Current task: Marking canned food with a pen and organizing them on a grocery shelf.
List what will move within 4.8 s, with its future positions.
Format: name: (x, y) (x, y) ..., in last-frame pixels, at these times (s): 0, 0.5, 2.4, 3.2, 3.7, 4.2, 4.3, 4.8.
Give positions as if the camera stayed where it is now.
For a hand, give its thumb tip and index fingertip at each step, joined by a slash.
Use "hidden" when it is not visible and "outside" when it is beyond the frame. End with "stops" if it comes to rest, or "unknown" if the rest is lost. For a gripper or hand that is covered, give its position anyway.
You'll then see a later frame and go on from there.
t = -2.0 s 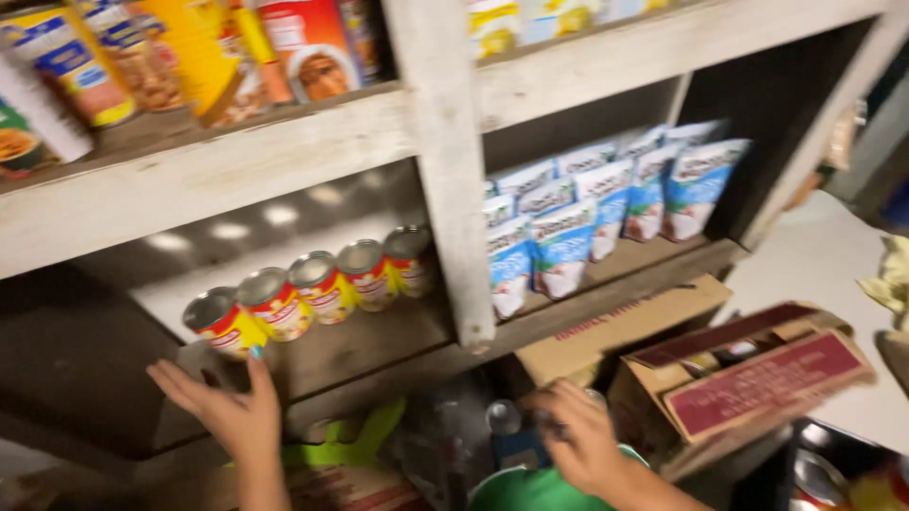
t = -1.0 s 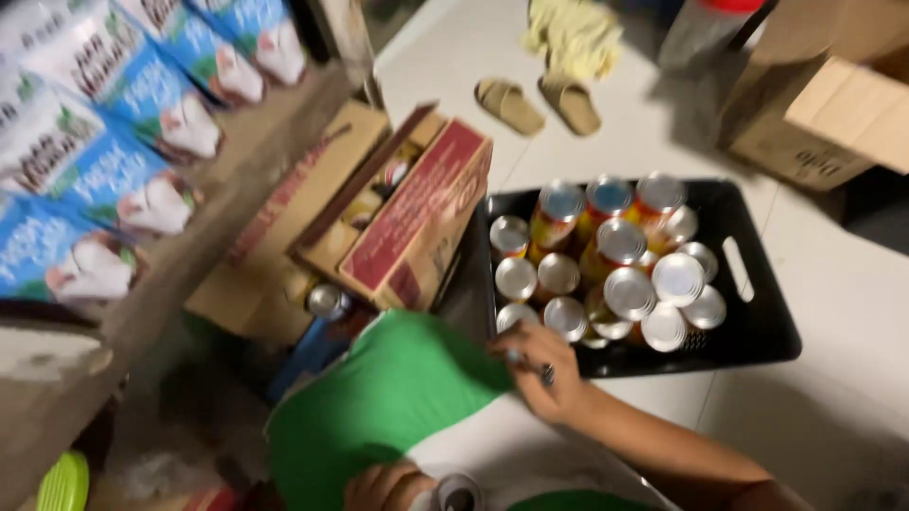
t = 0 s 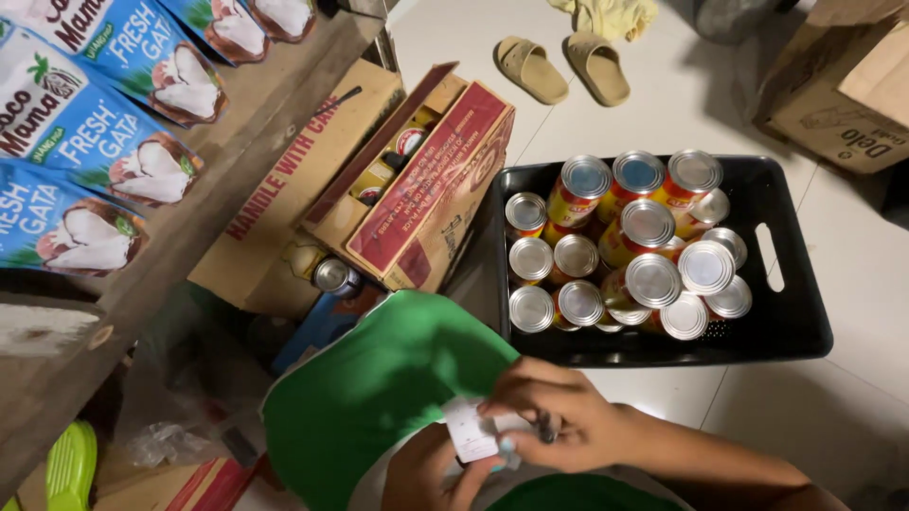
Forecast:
clear ballpoint pen: (545, 426) (529, 413) (731, 255) (725, 303) (697, 316) (661, 247) (629, 241) (645, 195)
roll of white price labels: (470, 430) (478, 412) hidden hidden hidden hidden hidden hidden
red and yellow Alaska milk can: (642, 285) (642, 285) (642, 285) (642, 275) (631, 308) (597, 300) (571, 290) (514, 268)
left hand: (494, 465)/(484, 427) (493, 439)/(463, 402) (513, 436)/(520, 382) (647, 307)/(631, 243) (657, 333)/(595, 276) (593, 337)/(566, 252) (572, 329)/(563, 256) (534, 280)/(502, 239)
right hand: (512, 432)/(495, 403) (497, 432)/(483, 397) (665, 273)/(674, 262) (652, 330)/(707, 279) (605, 345)/(714, 281) (616, 330)/(646, 210) (602, 310)/(612, 202) (603, 224)/(598, 215)

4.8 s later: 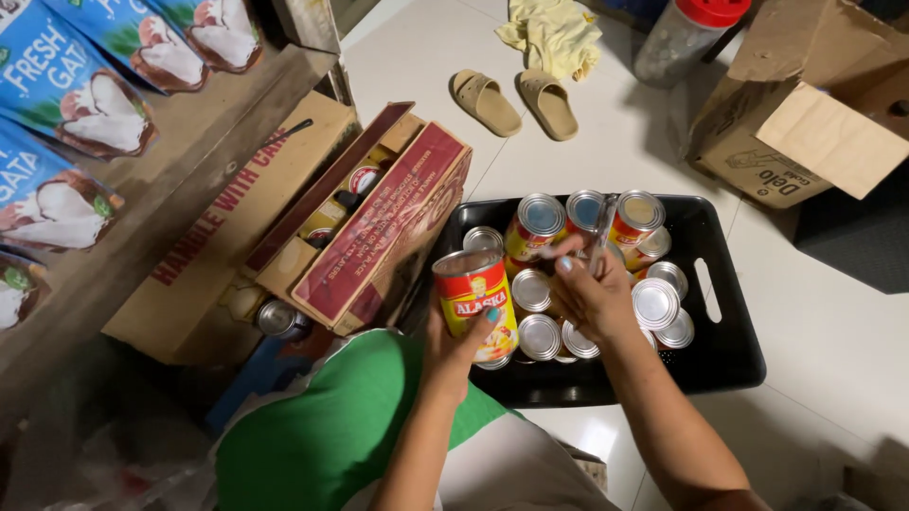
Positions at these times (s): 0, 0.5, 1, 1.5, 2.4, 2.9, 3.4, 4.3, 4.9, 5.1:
clear ballpoint pen: (602, 236) (512, 271) (494, 261) (487, 261) (503, 268) (504, 266) (501, 268) (521, 264) (539, 282) (532, 275)
red and yellow Alaska milk can: (476, 305) (473, 304) (466, 298) (468, 301) (463, 302) (463, 306) (462, 307) (462, 312) (465, 322) (466, 323)
left hand: (495, 318)/(463, 274) (440, 297)/(454, 269) (442, 297)/(445, 266) (452, 297)/(445, 266) (439, 296)/(439, 268) (447, 293)/(439, 269) (455, 298)/(435, 272) (408, 303)/(438, 280) (429, 321)/(452, 287) (430, 322)/(453, 288)
right hand: (563, 263)/(557, 253) (502, 307)/(498, 301) (489, 290)/(485, 271) (478, 287)/(476, 268) (470, 290)/(485, 251) (477, 282)/(482, 248) (469, 289)/(474, 250) (500, 277)/(484, 291) (509, 283)/(492, 263) (508, 282)/(489, 268)

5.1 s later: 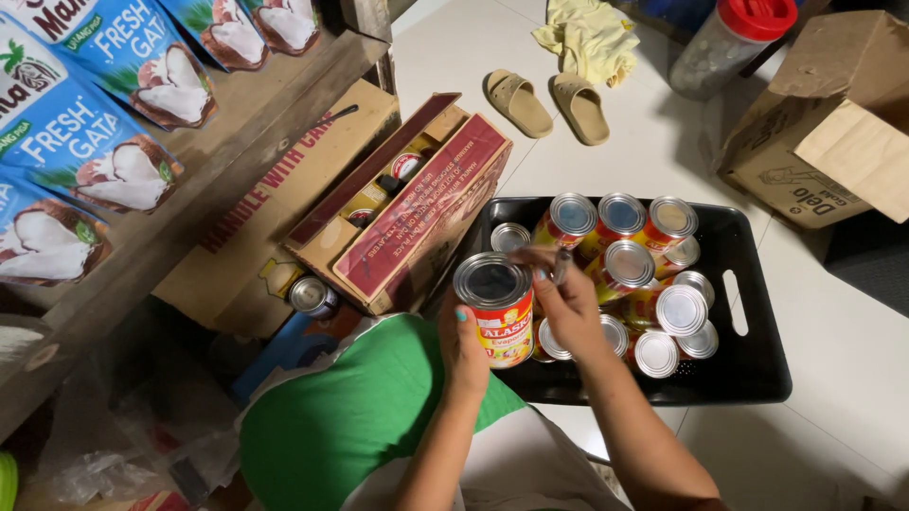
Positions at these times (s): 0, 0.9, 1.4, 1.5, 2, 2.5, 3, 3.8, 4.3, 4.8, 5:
clear ballpoint pen: (560, 268) (598, 252) (600, 260) (598, 262) (566, 281) (556, 274) (508, 296) (156, 449) outside outside outside
red and yellow Alaska milk can: (496, 309) (544, 300) (549, 301) (547, 301) (520, 311) (495, 312) (445, 325) outside outside outside outside
left hand: (460, 307)/(480, 277) (434, 406)/(424, 320) unknown
right hand: (536, 274)/(517, 259) (573, 304)/(546, 268) (570, 305)/(551, 268) (565, 307)/(548, 270) (531, 309)/(518, 289) (533, 281)/(514, 286) (491, 309)/(486, 316) (144, 464)/(143, 463) outside outside outside

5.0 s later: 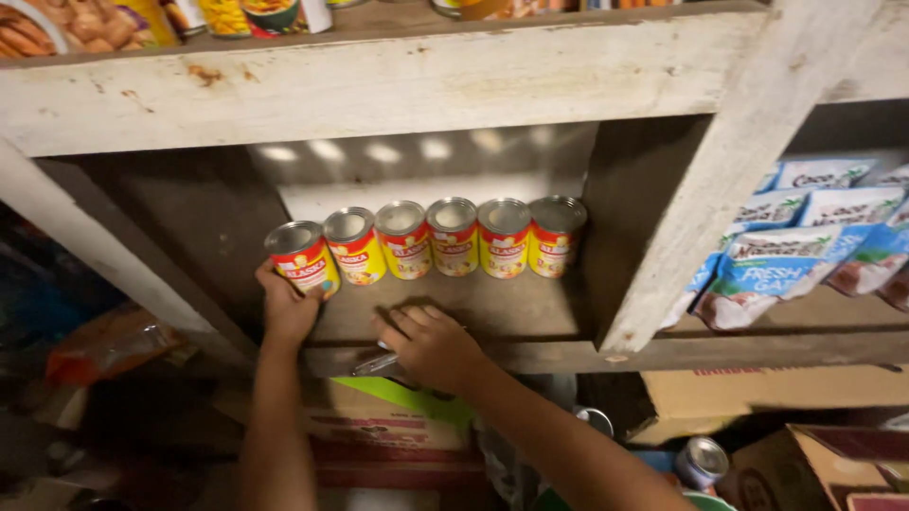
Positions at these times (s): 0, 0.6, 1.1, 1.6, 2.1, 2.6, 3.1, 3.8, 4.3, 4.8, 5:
clear ballpoint pen: (376, 365) (338, 329) (341, 293) (347, 291) (364, 287) (367, 282) (371, 280) (404, 287) (483, 270) (489, 269) (497, 266)
left hand: (321, 284)/(280, 258) (327, 285)/(289, 260) (323, 284)/(293, 282) (321, 283)/(291, 281) (321, 282)/(288, 282) (348, 286)/(333, 283) stops
right hand: (395, 351)/(379, 319) (364, 327)/(350, 304) (364, 301)/(355, 280) (370, 303)/(362, 283) (380, 299)/(382, 285) (385, 294)/(390, 284) (386, 296)/(390, 277) (429, 302)/(430, 287) (503, 284)/(503, 272) (507, 287)/(510, 274) (510, 282)/(515, 271)

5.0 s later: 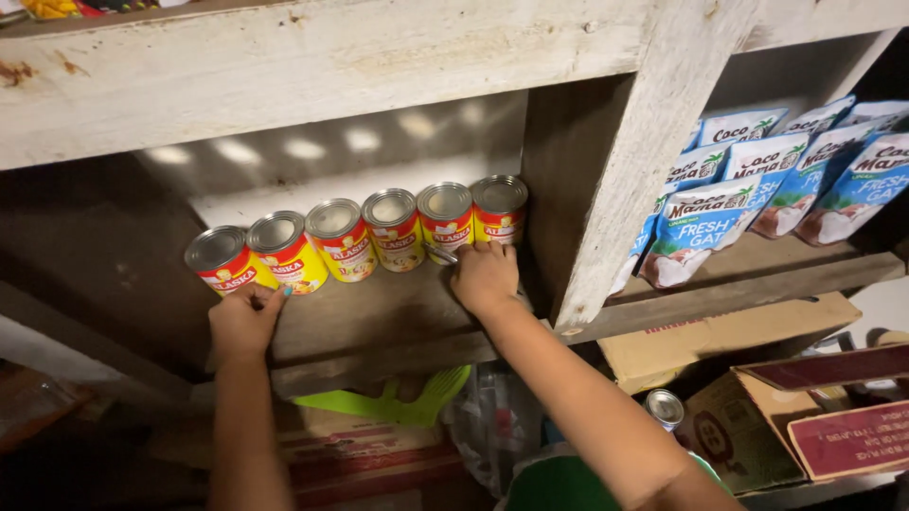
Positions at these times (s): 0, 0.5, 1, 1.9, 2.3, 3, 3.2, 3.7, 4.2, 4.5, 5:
clear ballpoint pen: (445, 255) (440, 262) outside outside outside outside outside outside outside outside outside
red and yellow Alaska milk can: (230, 264) (233, 268) (247, 276) hidden hidden hidden hidden hidden hidden hidden hidden
left hand: (283, 292)/(271, 298) (283, 296)/(271, 300) (286, 345)/(277, 366) outside outside outside outside outside outside outside outside
right hand: (460, 271)/(465, 258) (455, 278)/(457, 261) outside/(663, 490) outside outside outside outside outside outside outside outside

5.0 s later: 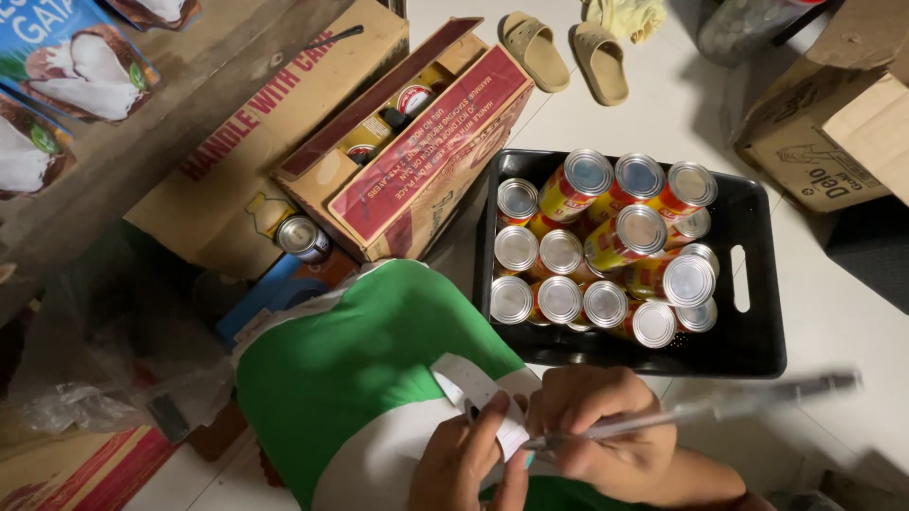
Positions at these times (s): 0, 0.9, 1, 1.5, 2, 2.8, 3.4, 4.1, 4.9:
clear ballpoint pen: (689, 412) (678, 416) (677, 420) (670, 413) (669, 414) (664, 405) (665, 403) (671, 413) (677, 378)
right hand: (587, 454)/(584, 431) (536, 398)/(554, 413) (533, 399)/(552, 414) (531, 401)/(552, 417) (533, 403)/(553, 415) (533, 398)/(550, 410) (537, 395)/(556, 428) (538, 401)/(554, 419) (557, 391)/(575, 407)

